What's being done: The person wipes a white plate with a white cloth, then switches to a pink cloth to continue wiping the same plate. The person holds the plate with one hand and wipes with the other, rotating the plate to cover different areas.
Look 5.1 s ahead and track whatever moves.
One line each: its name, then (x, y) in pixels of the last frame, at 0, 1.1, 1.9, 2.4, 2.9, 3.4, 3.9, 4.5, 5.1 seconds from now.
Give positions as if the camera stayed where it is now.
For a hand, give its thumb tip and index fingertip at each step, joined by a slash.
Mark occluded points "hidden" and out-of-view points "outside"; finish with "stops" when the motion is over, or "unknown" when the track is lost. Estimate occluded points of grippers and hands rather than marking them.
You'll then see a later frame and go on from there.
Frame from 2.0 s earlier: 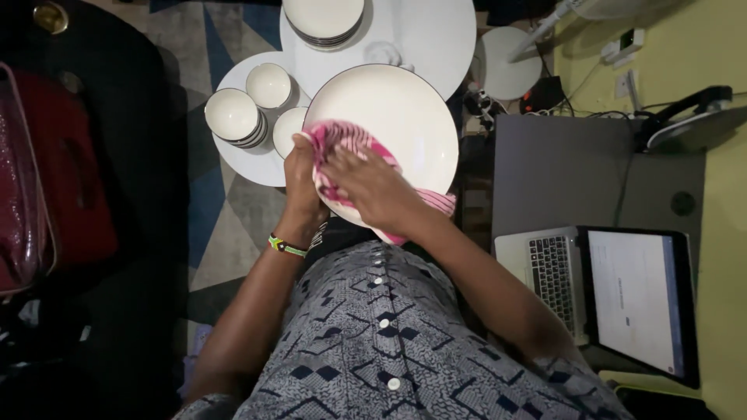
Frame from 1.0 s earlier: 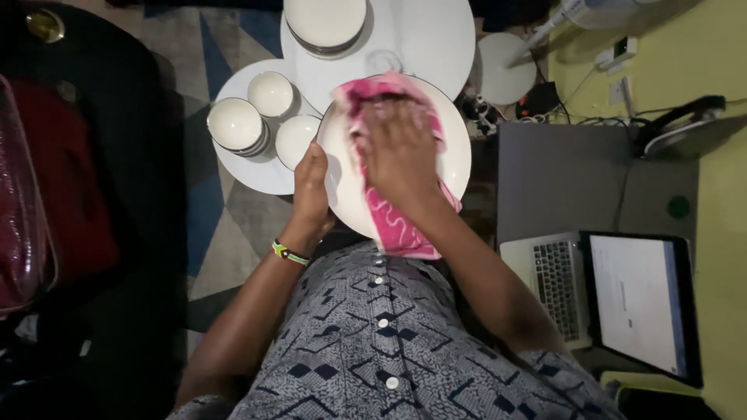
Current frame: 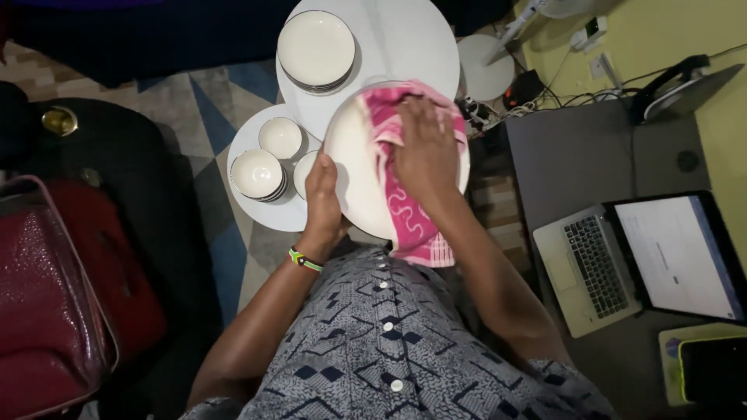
large white plate with dark rim: (396, 161) (400, 168) (361, 126) (388, 171) (389, 149) (362, 115) (364, 129) (398, 152) (361, 135)
pink patterned cloth: (411, 166) (380, 159) (387, 199) (459, 185) (457, 162) (381, 205) (443, 161) (403, 139) (372, 192)
left hand: (324, 156)/(341, 138) (330, 155)/(347, 141) (297, 143)/(301, 121) (317, 129)/(344, 126) (320, 106)/(343, 126) (282, 123)/(308, 112) (283, 133)/(312, 124) (317, 145)/(332, 131) (283, 133)/(306, 123)
right hand: (393, 141)/(405, 105) (366, 135)/(360, 90) (400, 180)/(397, 166) (448, 160)/(450, 142) (444, 134)/(441, 118) (384, 189)/(382, 178) (440, 162)/(444, 130) (355, 147)/(346, 113) (367, 208)/(373, 194)

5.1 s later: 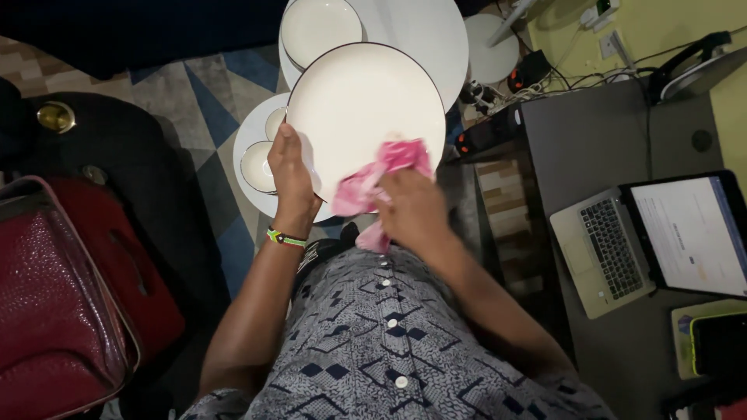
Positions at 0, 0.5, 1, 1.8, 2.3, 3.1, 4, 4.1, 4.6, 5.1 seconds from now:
large white plate with dark rim: (365, 126) (403, 153) (396, 142) (382, 145) (394, 152) (391, 148) (350, 144) (338, 143) (367, 147) (386, 156)
pink patterned cloth: (379, 184) (383, 144) (348, 170) (368, 187) (377, 208) (391, 172) (405, 178) (428, 162) (370, 195) (372, 169)
left hand: (285, 128)/(308, 116) (323, 137)/(338, 125) (308, 137)/(328, 128) (321, 153)/(326, 143) (329, 166)/(340, 159) (342, 168)/(330, 148) (284, 161)/(293, 147) (269, 163)/(283, 151) (278, 163)/(310, 150) (304, 164)/(333, 151)
right hand: (374, 201)/(380, 186) (397, 103)/(392, 80) (350, 162)/(328, 132) (403, 216)/(381, 206) (411, 239)/(401, 235) (440, 148)/(458, 120) (453, 152)/(456, 132) (478, 131)/(484, 106) (385, 217)/(355, 164) (360, 172)/(338, 158)

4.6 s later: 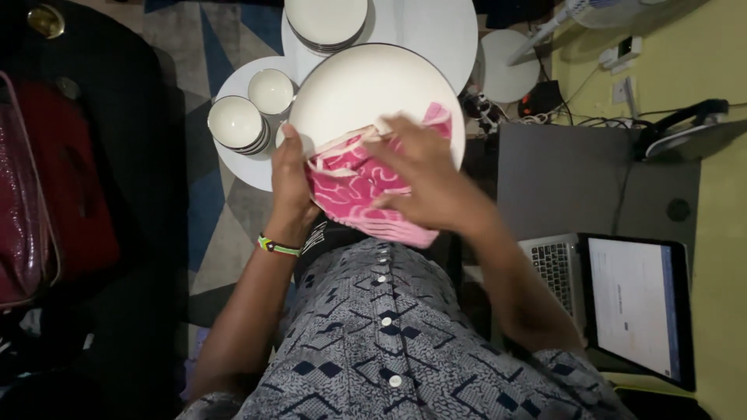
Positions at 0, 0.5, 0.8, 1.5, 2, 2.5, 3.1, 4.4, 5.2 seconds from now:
large white plate with dark rim: (377, 133) (393, 147) (392, 149) (384, 135) (381, 122) (410, 144) (382, 122) (427, 166) (369, 125)
pink patterned cloth: (368, 181) (376, 157) (415, 121) (381, 152) (444, 140) (388, 160) (388, 168) (405, 113) (426, 131)
left hand: (283, 124)/(319, 120) (309, 132)/(341, 128) (308, 135)/(340, 133) (299, 112)/(330, 127) (296, 105)/(329, 105) (325, 120)/(351, 117) (295, 103)/(326, 101) (350, 133)/(374, 126) (288, 104)/(304, 91)
right hand: (376, 207)/(361, 147) (363, 156)/(345, 136) (412, 107)/(404, 96) (340, 184)/(337, 152) (409, 139)/(427, 113) (358, 160)/(358, 140) (372, 174)/(371, 155) (384, 111)/(415, 88) (414, 103)/(448, 81)

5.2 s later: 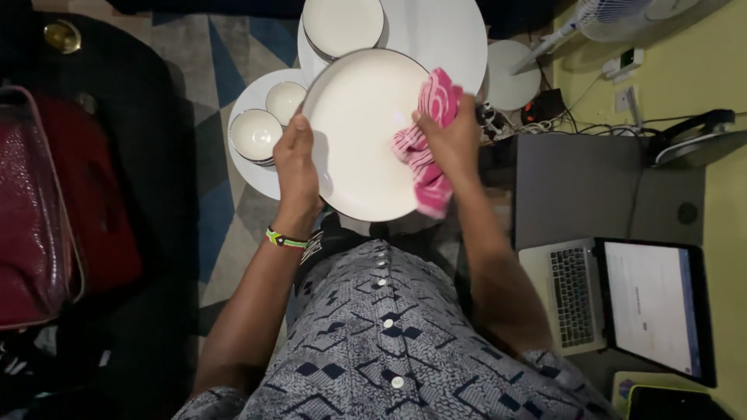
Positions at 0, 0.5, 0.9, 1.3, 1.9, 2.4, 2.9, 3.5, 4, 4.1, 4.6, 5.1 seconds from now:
large white plate with dark rim: (376, 135) (350, 112) (389, 167) (400, 185) (373, 145) (334, 117) (377, 148) (381, 158) (369, 153) (374, 157) (386, 168) (374, 168)
pink patterned cloth: (430, 140) (401, 165) (451, 152) (441, 146) (428, 158) (446, 179) (417, 143) (389, 189) (459, 173) (453, 161) (395, 161) (398, 180)
left hand: (301, 117)/(314, 104) (269, 147)/(283, 124) (311, 154)/(328, 139) (348, 127)/(362, 152) (298, 120)/(317, 146) (253, 128)/(281, 115) (301, 147)/(323, 132) (308, 151)/(321, 137) (290, 150)/(312, 137) (297, 150)/(320, 137) (314, 162)/(322, 143) (306, 162)/(320, 144)
right hand: (418, 113)/(450, 93) (400, 152)/(412, 126) (438, 138)/(439, 102) (416, 140)/(410, 111) (422, 139)/(430, 119) (434, 188)/(439, 145) (408, 140)/(447, 97) (369, 204)/(338, 210) (457, 169)/(467, 139) (444, 152)/(456, 118) (373, 160)/(356, 129) (400, 148)/(395, 139)

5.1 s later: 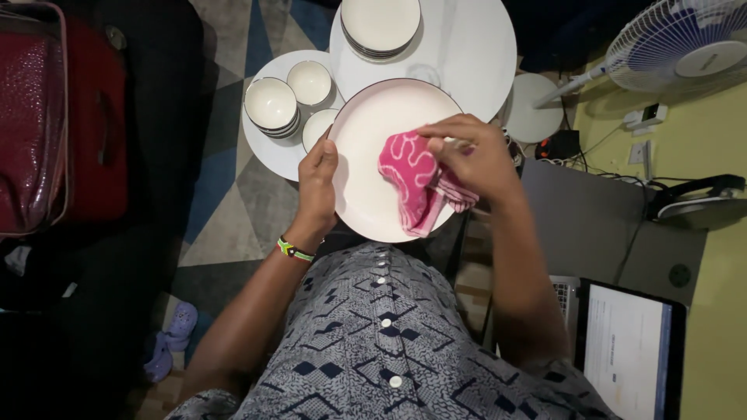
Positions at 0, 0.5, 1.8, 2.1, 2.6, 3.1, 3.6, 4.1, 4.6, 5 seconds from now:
large white plate with dark rim: (396, 161) (409, 166) (413, 168) (414, 169) (412, 167) (415, 165) (415, 168) (404, 159) (407, 159) (388, 146)
pink patterned cloth: (418, 177) (414, 168) (419, 167) (420, 168) (424, 172) (422, 171) (424, 176) (418, 167) (391, 171) (428, 136)
left hand: (329, 141)/(344, 125) (347, 146)/(352, 129) (363, 152)/(360, 131) (365, 152)/(361, 131) (360, 149)/(360, 129) (366, 150)/(362, 126) (360, 148)/(362, 129) (336, 137)/(350, 124) (329, 138)/(354, 132) (317, 135)/(331, 121)
right hand: (427, 145)/(423, 136) (411, 112)/(427, 104) (423, 105)/(430, 97) (424, 103)/(432, 95) (430, 110)/(437, 95) (417, 109)/(438, 92) (422, 110)/(435, 94) (431, 168)/(444, 134) (346, 182)/(352, 151) (412, 124)/(426, 103)

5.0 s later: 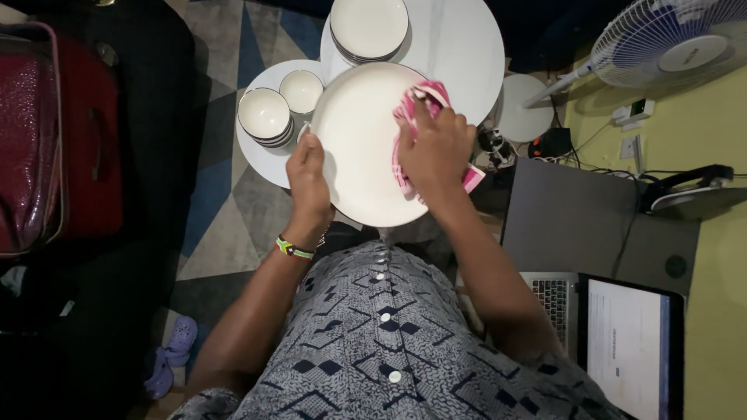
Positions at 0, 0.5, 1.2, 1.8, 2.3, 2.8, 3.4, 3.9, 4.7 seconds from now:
large white plate with dark rim: (383, 145) (370, 128) (372, 130) (365, 121) (373, 126) (392, 135) (390, 150) (396, 154) (396, 162)
pink patterned cloth: (423, 134) (361, 200) (411, 137) (434, 194) (559, 135) (442, 166) (432, 160) (437, 149) (437, 177)
left hand: (313, 136)/(326, 123) (293, 129)/(315, 121) (300, 128)/(316, 115) (282, 120)/(306, 107) (291, 121)/(315, 110) (312, 129)/(338, 121) (325, 141)/(338, 122) (333, 142)/(339, 125) (329, 145)/(347, 137)
right hand: (406, 123)/(419, 102) (348, 204)/(342, 181) (410, 123)/(413, 100) (473, 138)/(451, 147) (541, 136)/(569, 118) (416, 155)/(452, 119) (404, 134)/(416, 108) (411, 119)/(411, 111) (410, 165)/(408, 150)

